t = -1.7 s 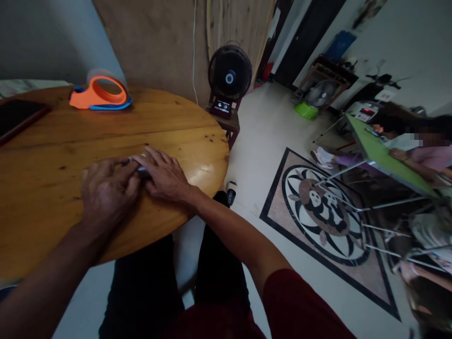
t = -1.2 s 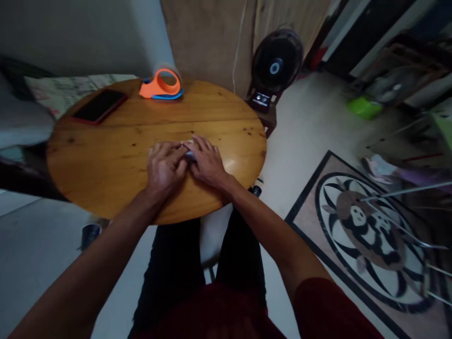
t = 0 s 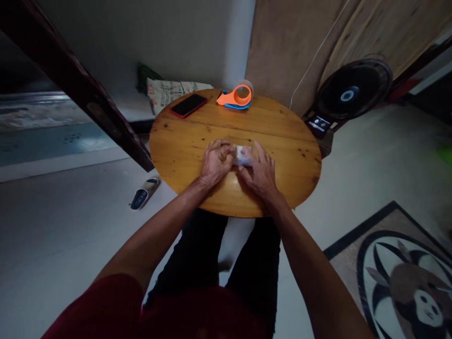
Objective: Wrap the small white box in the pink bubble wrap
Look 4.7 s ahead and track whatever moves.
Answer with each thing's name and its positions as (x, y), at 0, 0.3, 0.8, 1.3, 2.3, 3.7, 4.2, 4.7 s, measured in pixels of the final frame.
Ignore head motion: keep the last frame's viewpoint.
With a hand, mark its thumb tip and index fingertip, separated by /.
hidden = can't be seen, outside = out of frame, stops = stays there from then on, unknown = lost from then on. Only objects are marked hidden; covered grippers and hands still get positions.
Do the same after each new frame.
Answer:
left hand: (228, 155)/(235, 153) (229, 155)/(234, 153) (231, 155)/(235, 151) (234, 157)/(238, 152) (234, 157)/(238, 152) stops
right hand: (241, 167)/(245, 147) (241, 168)/(243, 149) (254, 162)/(253, 149) (243, 165)/(243, 151) (242, 166)/(240, 155) (245, 164)/(241, 151) (245, 165)/(242, 151) (247, 164)/(245, 148)

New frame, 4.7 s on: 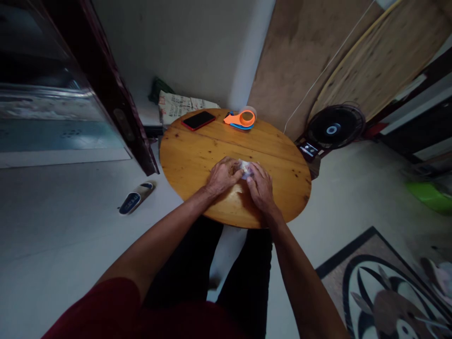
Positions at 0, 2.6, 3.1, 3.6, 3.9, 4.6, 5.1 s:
small white box: (245, 169) (251, 184) (251, 184) (251, 184) (251, 184) (252, 184) (254, 180)
pink bubble wrap sheet: (245, 169) (250, 173) (250, 172) (248, 170) (243, 168) (238, 173) (236, 173)
left hand: (241, 172)/(241, 164) (227, 163)/(226, 151) (229, 154)/(226, 160) (232, 160)/(233, 159) (232, 173)/(237, 169) (230, 175)/(236, 167) (229, 175)/(234, 170)
right hand: (250, 178)/(248, 164) (269, 171)/(267, 178) (267, 174)/(269, 178) (269, 174)/(265, 173) (264, 175)/(260, 172) (250, 188)/(250, 173) (249, 187)/(251, 178)

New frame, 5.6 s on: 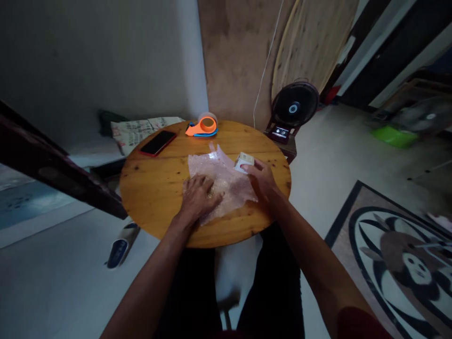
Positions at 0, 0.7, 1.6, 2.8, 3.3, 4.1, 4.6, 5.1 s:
small white box: (245, 163) (245, 155) (247, 153) (247, 153) (247, 153) (246, 154) stops
left hand: (221, 193)/(215, 182) (221, 195)/(215, 179) (222, 196)/(214, 180) (228, 191)/(223, 172) (228, 191)/(223, 173) stops
right hand: (244, 166)/(241, 160) (248, 157)/(252, 151) (224, 171)/(222, 163) (231, 167)/(226, 163) (246, 157)/(249, 146) (245, 158)/(252, 145) (243, 156)/(252, 143) (242, 156)/(246, 152)

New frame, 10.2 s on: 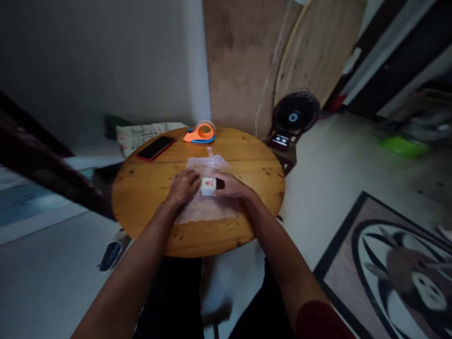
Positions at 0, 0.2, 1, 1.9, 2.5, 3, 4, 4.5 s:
pink bubble wrap sheet: (208, 193) (208, 193) (208, 193) (212, 177) (211, 178) (208, 178) (200, 179) (203, 177)
right hand: (214, 195)/(210, 183) (216, 195)/(211, 183) (215, 194)/(210, 182) (224, 175)/(216, 171) (219, 180)/(222, 181) (215, 180)/(213, 181) (208, 190)/(206, 185) (209, 191)/(207, 186)

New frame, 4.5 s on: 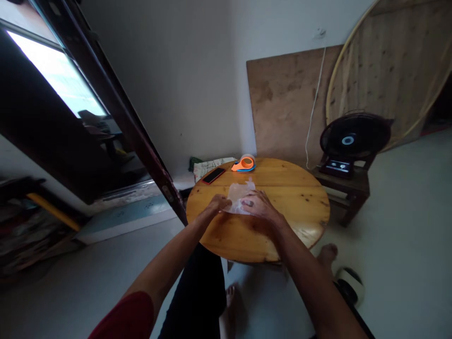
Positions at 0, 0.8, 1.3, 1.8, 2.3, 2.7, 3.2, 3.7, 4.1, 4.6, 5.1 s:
small white box: (239, 203) (244, 204) (249, 203) (248, 205) (248, 204) (249, 204) (249, 204) (250, 204) (247, 205) stops
pink bubble wrap sheet: (239, 198) (245, 197) (252, 197) (250, 198) (251, 198) (247, 196) (250, 196) (249, 196) (246, 196) stops
left hand: (232, 205)/(228, 206) (240, 206)/(244, 207) (242, 209)/(245, 209) (243, 210)/(248, 208) (247, 212)/(252, 207) (248, 211)/(250, 210) (247, 210)/(252, 208) (251, 211)/(255, 209) (241, 206)/(246, 206) (242, 207)/(244, 202) (238, 206)/(239, 198)
right hand: (242, 208)/(241, 205) (244, 208)/(242, 198) (259, 203)/(258, 194) (259, 204)/(261, 207) (262, 205)/(263, 208) (249, 198)/(252, 202) (261, 201)/(263, 207) (253, 200)/(255, 205) (250, 195)/(253, 203) (242, 204)/(242, 208) (247, 208)/(244, 205)

